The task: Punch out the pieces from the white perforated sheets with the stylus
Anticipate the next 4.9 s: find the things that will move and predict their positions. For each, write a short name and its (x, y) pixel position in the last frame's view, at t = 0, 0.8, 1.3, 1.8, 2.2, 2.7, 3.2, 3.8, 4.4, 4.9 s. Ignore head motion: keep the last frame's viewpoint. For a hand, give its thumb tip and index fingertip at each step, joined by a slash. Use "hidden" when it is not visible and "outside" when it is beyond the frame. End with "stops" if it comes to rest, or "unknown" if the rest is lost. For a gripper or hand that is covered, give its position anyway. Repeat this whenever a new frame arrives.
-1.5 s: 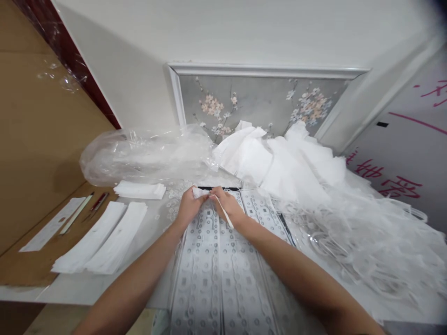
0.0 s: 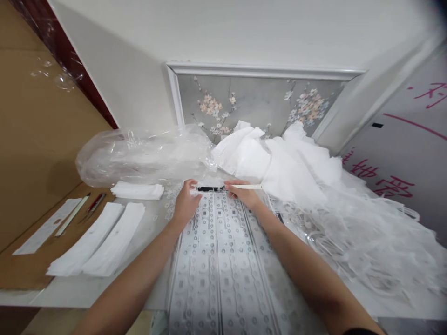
white stylus: (243, 187) (241, 188) (237, 187) (230, 197) (247, 181) (254, 183) (253, 183) stops
left hand: (201, 193)/(197, 183) (218, 209)/(222, 201) (218, 210)/(222, 201) (218, 210)/(223, 201) (217, 210)/(221, 200) (220, 193)/(223, 195) (221, 192)/(222, 195) (218, 190)/(217, 193) (220, 190)/(225, 188) (214, 190)/(225, 184)
right hand: (227, 186)/(225, 184) (226, 191)/(225, 191) (223, 191)/(220, 192) (221, 195)/(215, 196) (234, 180)/(230, 177) (238, 184)/(235, 187) (238, 185)/(235, 187) stops

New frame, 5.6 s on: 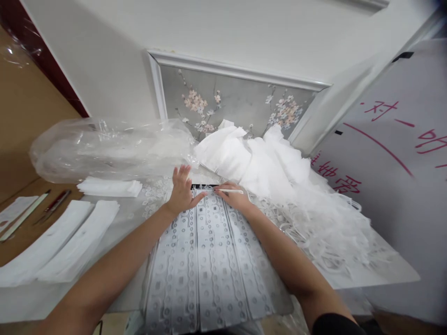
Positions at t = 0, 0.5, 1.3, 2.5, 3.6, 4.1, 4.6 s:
white stylus: (230, 191) (225, 198) (246, 186) (241, 185) (247, 184) stops
left hand: (205, 192)/(197, 174) (211, 210)/(210, 179) (205, 221)/(215, 195) unknown
right hand: (217, 190)/(214, 189) (218, 192)/(213, 188) (233, 186)/(231, 183) (230, 187)/(228, 190) (232, 184)/(229, 183) (235, 182)/(231, 183) (234, 184)/(230, 186)

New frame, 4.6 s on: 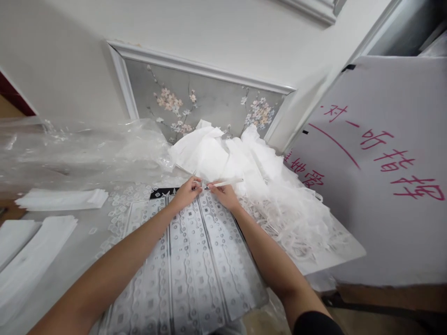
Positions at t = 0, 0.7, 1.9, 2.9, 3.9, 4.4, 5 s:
white stylus: (226, 183) (221, 187) (224, 189) (232, 184) (224, 192) (223, 199) (223, 196)
left hand: (202, 189)/(202, 182) (203, 190)/(202, 182) (200, 193)/(202, 188) (205, 189)/(202, 196) stops

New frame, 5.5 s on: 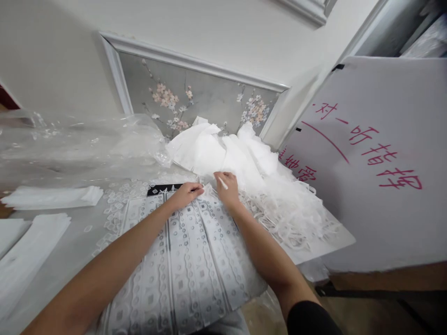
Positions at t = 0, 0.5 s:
white stylus: (222, 182) (238, 178)

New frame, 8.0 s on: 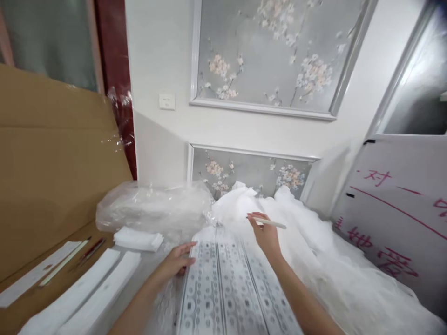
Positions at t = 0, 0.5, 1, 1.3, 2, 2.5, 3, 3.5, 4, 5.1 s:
white stylus: (267, 221) (226, 256) (223, 260) (222, 262) (216, 266) (217, 274) (218, 275) (232, 251) (231, 257) (213, 232)
left hand: (198, 258)/(199, 244) (196, 272)/(201, 252) (199, 271)/(200, 251) (198, 271)/(200, 252) (198, 273)/(200, 252) (199, 269)/(200, 251) (200, 270)/(202, 252) (198, 274)/(203, 255) (196, 269)/(199, 259) (195, 265)/(193, 272)
right hand: (249, 217)/(247, 217) (207, 258)/(207, 258) (205, 260)/(205, 259) (204, 262)/(204, 260) (202, 265)/(198, 266) (203, 266)/(198, 267) (206, 265)/(198, 268) (219, 253)/(218, 259) (217, 260)/(215, 263) (201, 238)/(200, 242)

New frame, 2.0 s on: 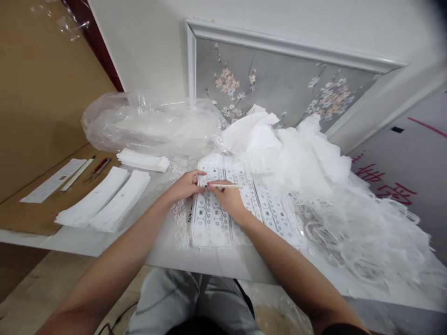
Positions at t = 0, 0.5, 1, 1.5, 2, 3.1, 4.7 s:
white stylus: (224, 186) (225, 193) (226, 194) (241, 176) (240, 180) (221, 158) hidden
left hand: (206, 191)/(207, 174) (207, 188)/(208, 174) (209, 189)/(210, 175) (207, 192)/(210, 177) (204, 187)/(207, 180) (203, 184)/(202, 190) (201, 179)/(202, 170)
right hand: (211, 185)/(206, 186) (211, 186)/(206, 187) (214, 185)/(206, 187) (228, 176)/(226, 181) (225, 182)/(223, 184) (208, 162)/(207, 167) unknown

